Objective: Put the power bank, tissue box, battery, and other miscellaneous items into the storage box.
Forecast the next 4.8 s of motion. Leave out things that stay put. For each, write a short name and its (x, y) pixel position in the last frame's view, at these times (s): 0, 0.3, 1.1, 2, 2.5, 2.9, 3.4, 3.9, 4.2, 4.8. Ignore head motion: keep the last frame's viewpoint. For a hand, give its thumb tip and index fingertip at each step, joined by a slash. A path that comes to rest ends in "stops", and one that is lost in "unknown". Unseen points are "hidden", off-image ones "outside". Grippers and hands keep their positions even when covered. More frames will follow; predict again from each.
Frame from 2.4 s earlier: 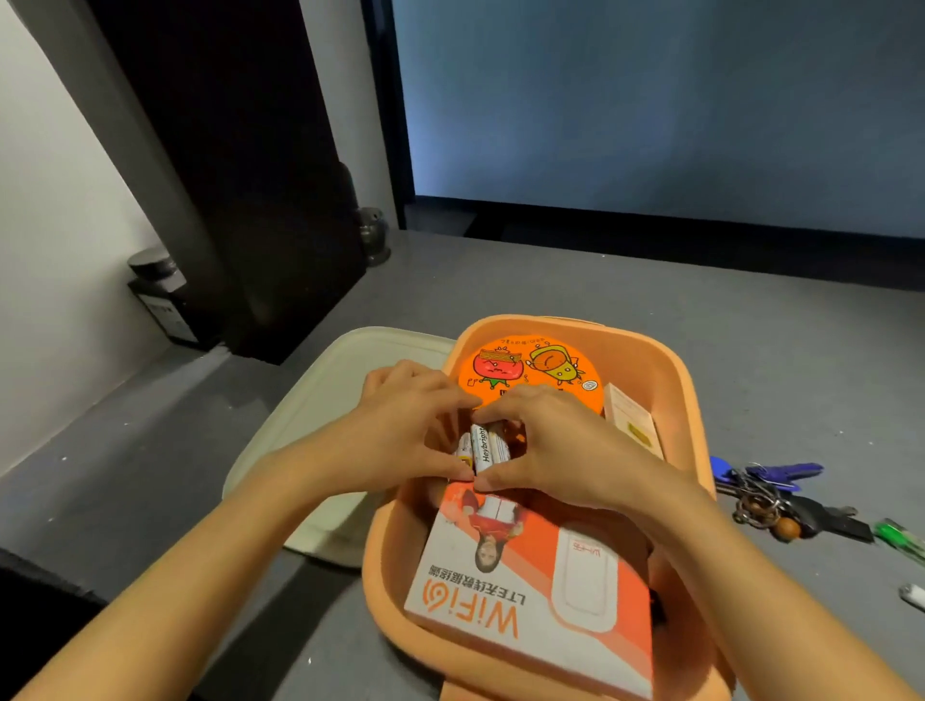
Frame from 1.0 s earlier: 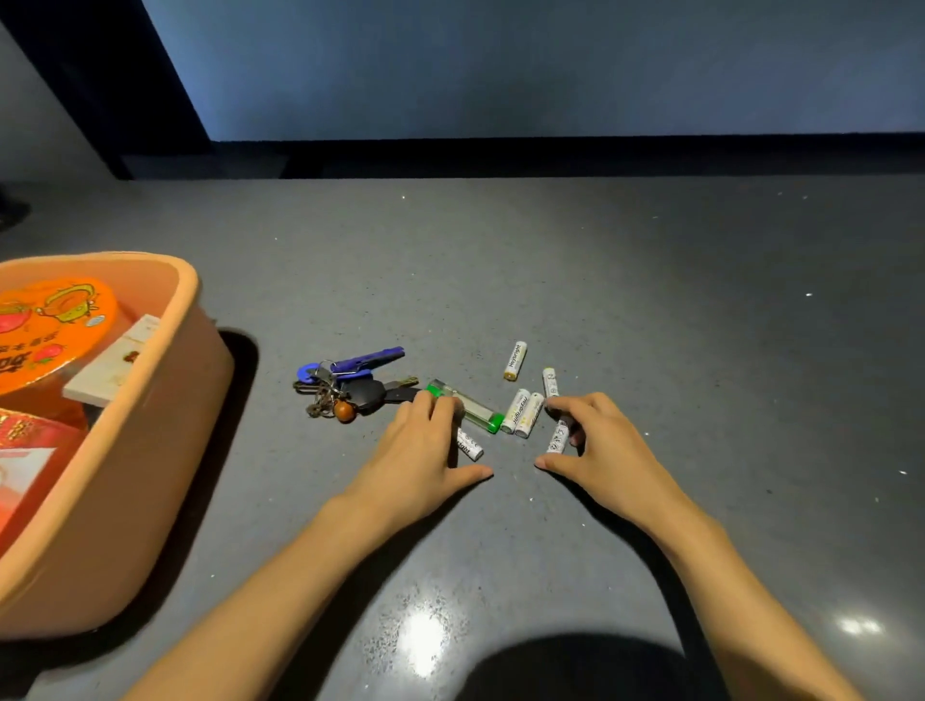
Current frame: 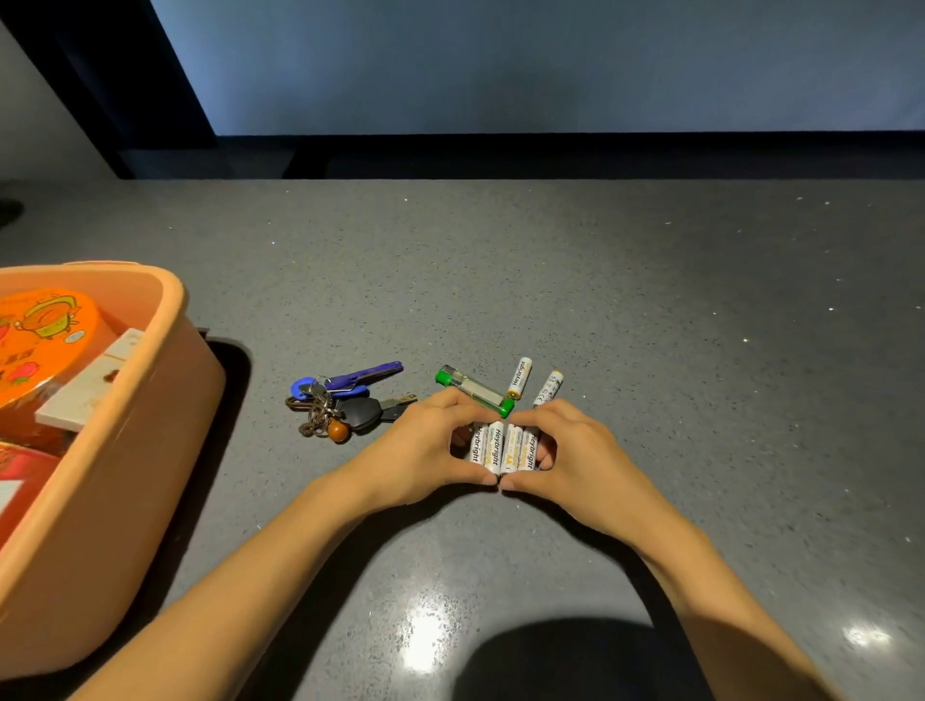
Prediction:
clear tube with green ends: (474, 390) (474, 390) (474, 390) (474, 390) (474, 390) (491, 386) (476, 380) (192, 347) outside outside
bunch of four white batteries: (503, 448) (400, 411) outside hidden hidden hidden hidden hidden hidden hidden
pair of white batteries: (533, 383) (533, 383) (533, 383) (533, 383) (533, 383) (535, 383) (516, 384) (297, 331) (20, 398) hidden
left hand: (498, 479)/(509, 414) (385, 459)/(396, 374) outside (31, 471)/(119, 357) (495, 431)/(472, 340) (517, 415)/(489, 320) (497, 422)/(482, 313) (233, 419)/(191, 223) outside outside
right hand: (495, 481)/(496, 409) (392, 454)/(388, 368) outside (148, 400)/(162, 335) (538, 421)/(550, 357) (514, 407)/(538, 341) (491, 406)/(501, 349) (264, 381)/(260, 287) outside outside

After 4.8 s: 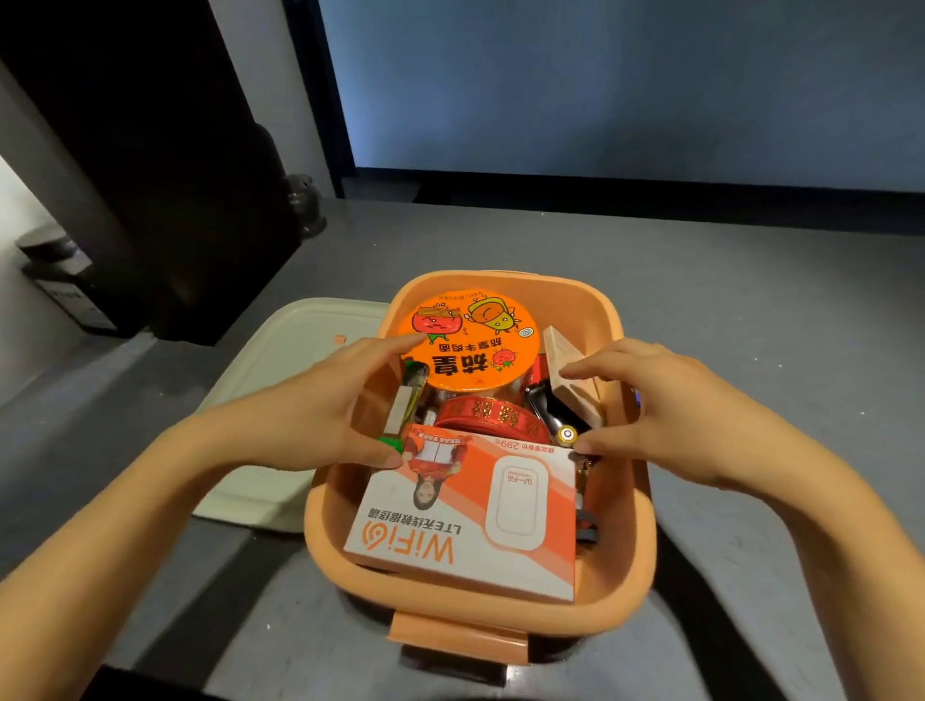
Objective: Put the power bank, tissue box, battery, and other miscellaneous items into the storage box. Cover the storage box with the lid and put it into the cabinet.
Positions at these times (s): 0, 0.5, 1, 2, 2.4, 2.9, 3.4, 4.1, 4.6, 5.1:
bunch of keys with blue clip: (680, 417) (680, 417) (680, 417) (698, 355) (567, 346) (426, 384) (409, 395) (416, 400) (397, 406) (397, 406)
clear tube with green ends: (403, 406) (352, 441) stops
left hand: (408, 457)/(432, 327) (393, 415)/(420, 332) (573, 428)/(584, 314) (670, 437)/(615, 331) (475, 404)/(454, 315) (391, 389)/(393, 301) (394, 414)/(392, 324) (419, 441)/(391, 309) (410, 430)/(386, 311) (350, 386)/(342, 299)
right hand: (563, 440)/(545, 358) (598, 419)/(585, 353) (672, 417)/(667, 368) (695, 373)/(707, 367) (587, 330)/(594, 323) (434, 380)/(433, 360) (418, 390)/(421, 380) (435, 407)/(430, 330) (408, 433)/(387, 387) (430, 423)/(424, 354)

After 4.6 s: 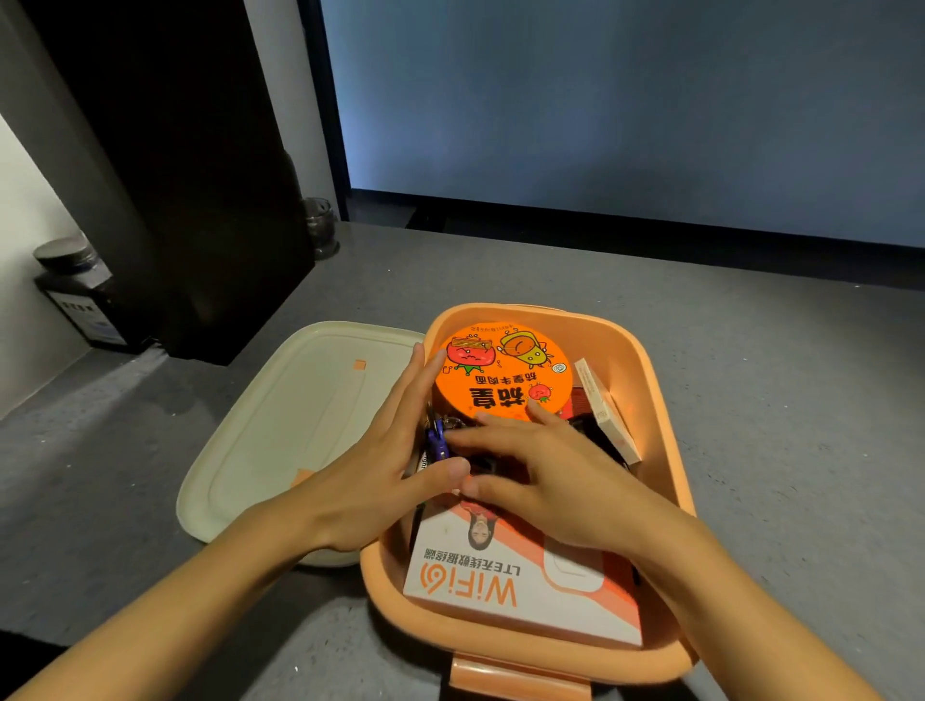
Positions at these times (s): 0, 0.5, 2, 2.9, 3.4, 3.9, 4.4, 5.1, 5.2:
orange storage box: (528, 494) (528, 494) (528, 494) (528, 494) (528, 494) (547, 579) (616, 551) (593, 550) (591, 548)
pale lid with orange handle: (303, 434) (303, 434) (376, 387) (511, 452) (538, 476) (543, 475) (622, 470) (602, 467) (601, 466)
left hand: (474, 468)/(442, 346) (413, 421)/(395, 331) (404, 323)/(366, 202) (482, 399)/(419, 330) (521, 461)/(457, 372) (543, 479)/(479, 387) (589, 398)/(536, 327) (521, 424)/(451, 358) (518, 388)/(459, 327)
right hand: (461, 469)/(436, 421) (490, 461)/(476, 389) (508, 344)/(510, 266) (625, 394)/(635, 326) (617, 419)/(623, 366) (563, 462)/(588, 370) (616, 397)/(658, 344) (641, 410)/(672, 355) (695, 437)/(758, 397)

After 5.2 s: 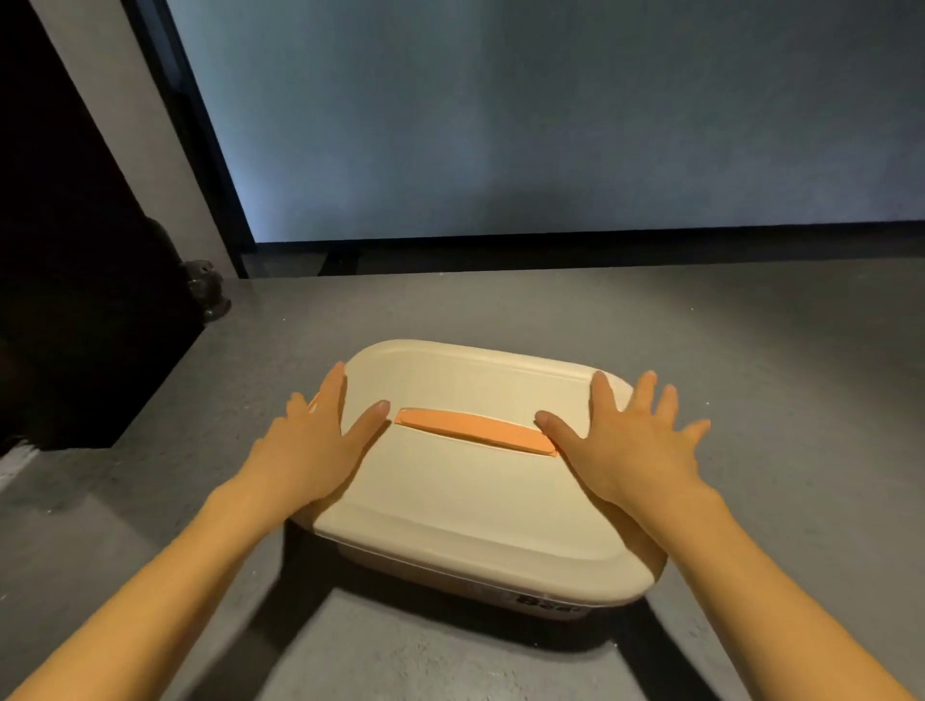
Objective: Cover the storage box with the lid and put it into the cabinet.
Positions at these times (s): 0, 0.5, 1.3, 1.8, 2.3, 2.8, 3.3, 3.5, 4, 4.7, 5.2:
orange storage box: (480, 535) (481, 538) (479, 538) (471, 539) outside hidden hidden hidden hidden hidden hidden
pale lid with orange handle: (480, 460) (478, 453) (475, 453) (469, 455) (319, 690) hidden hidden hidden hidden hidden hidden
left hand: (385, 406)/(334, 362) (387, 442)/(313, 397) (346, 428)/(327, 443) (345, 420)/(306, 394) outside unknown
right hand: (542, 416)/(595, 372) (541, 404)/(594, 359) (574, 403)/(612, 414) (567, 406)/(608, 369) (427, 511)/(403, 382) unknown

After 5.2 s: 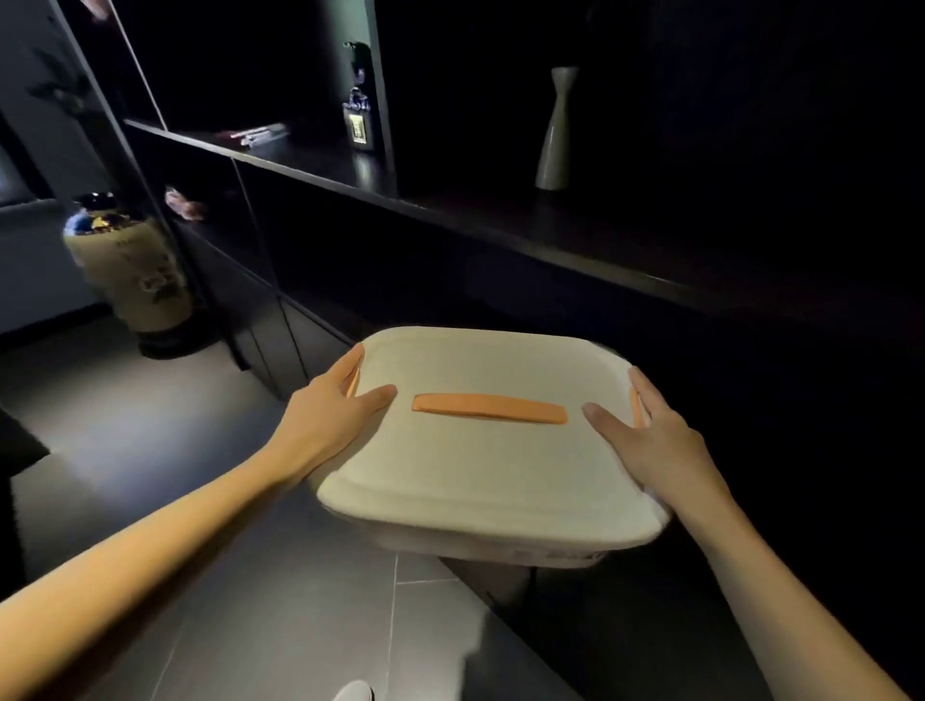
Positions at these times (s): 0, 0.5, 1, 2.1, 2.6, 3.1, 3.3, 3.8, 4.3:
orange storage box: (488, 499) (446, 395) (435, 369) (447, 351) stops
pale lid with orange handle: (490, 431) (467, 358) (448, 330) (463, 313) stops
black cabinet door: hidden (454, 485) (454, 485) (454, 485) (454, 477) (427, 491) (410, 517) (435, 629) outside
left hand: (391, 381)/(364, 334) (417, 310)/(413, 311) (390, 353)/(415, 322) (355, 371)/(371, 344) (339, 373)/(353, 345) (327, 381)/(347, 354) (323, 379)/(350, 353) (329, 397)/(358, 362) (353, 360)/(373, 321)
right hand: (588, 401)/(634, 362) (514, 352)/(557, 360) (421, 377)/(461, 347) (371, 406)/(395, 386) (379, 406)/(414, 385) (344, 411)/(368, 424) (326, 437)/(342, 468) (359, 539)/(390, 559) (384, 432)/(442, 415)

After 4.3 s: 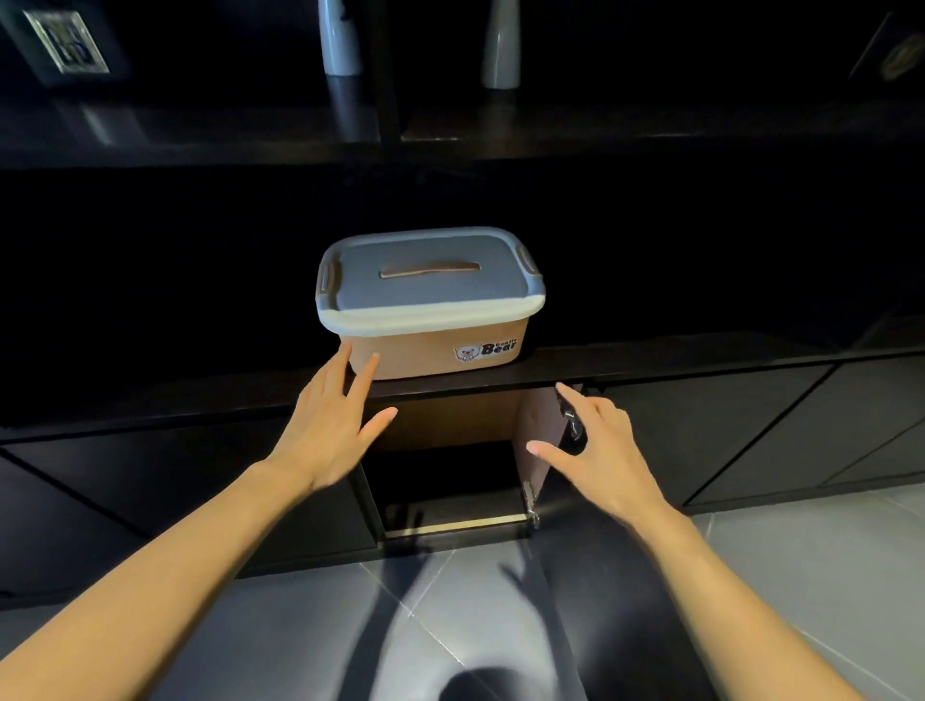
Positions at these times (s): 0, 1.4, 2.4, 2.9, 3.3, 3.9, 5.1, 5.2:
orange storage box: (434, 332) (441, 359) (471, 548) (457, 534) (453, 529) (450, 533) (451, 505) (451, 506)
pale lid with orange handle: (429, 279) (435, 309) (468, 515) (455, 514) (449, 511) (447, 507) (448, 483) (449, 483)
left hand: (392, 405)/(370, 344) (384, 321)/(349, 297) (424, 542)/(401, 500) (425, 528)/(410, 500) (427, 537)/(407, 500) (426, 547)/(419, 503) (422, 517)/(421, 491) (425, 516)/(418, 485)
right hand: (531, 442)/(560, 381) (473, 313)/(512, 278) (502, 518)/(524, 478) (476, 520)/(496, 485) (471, 516)/(488, 483) (466, 545)/(465, 499) (466, 514)/(468, 483) (467, 515)/(472, 481)

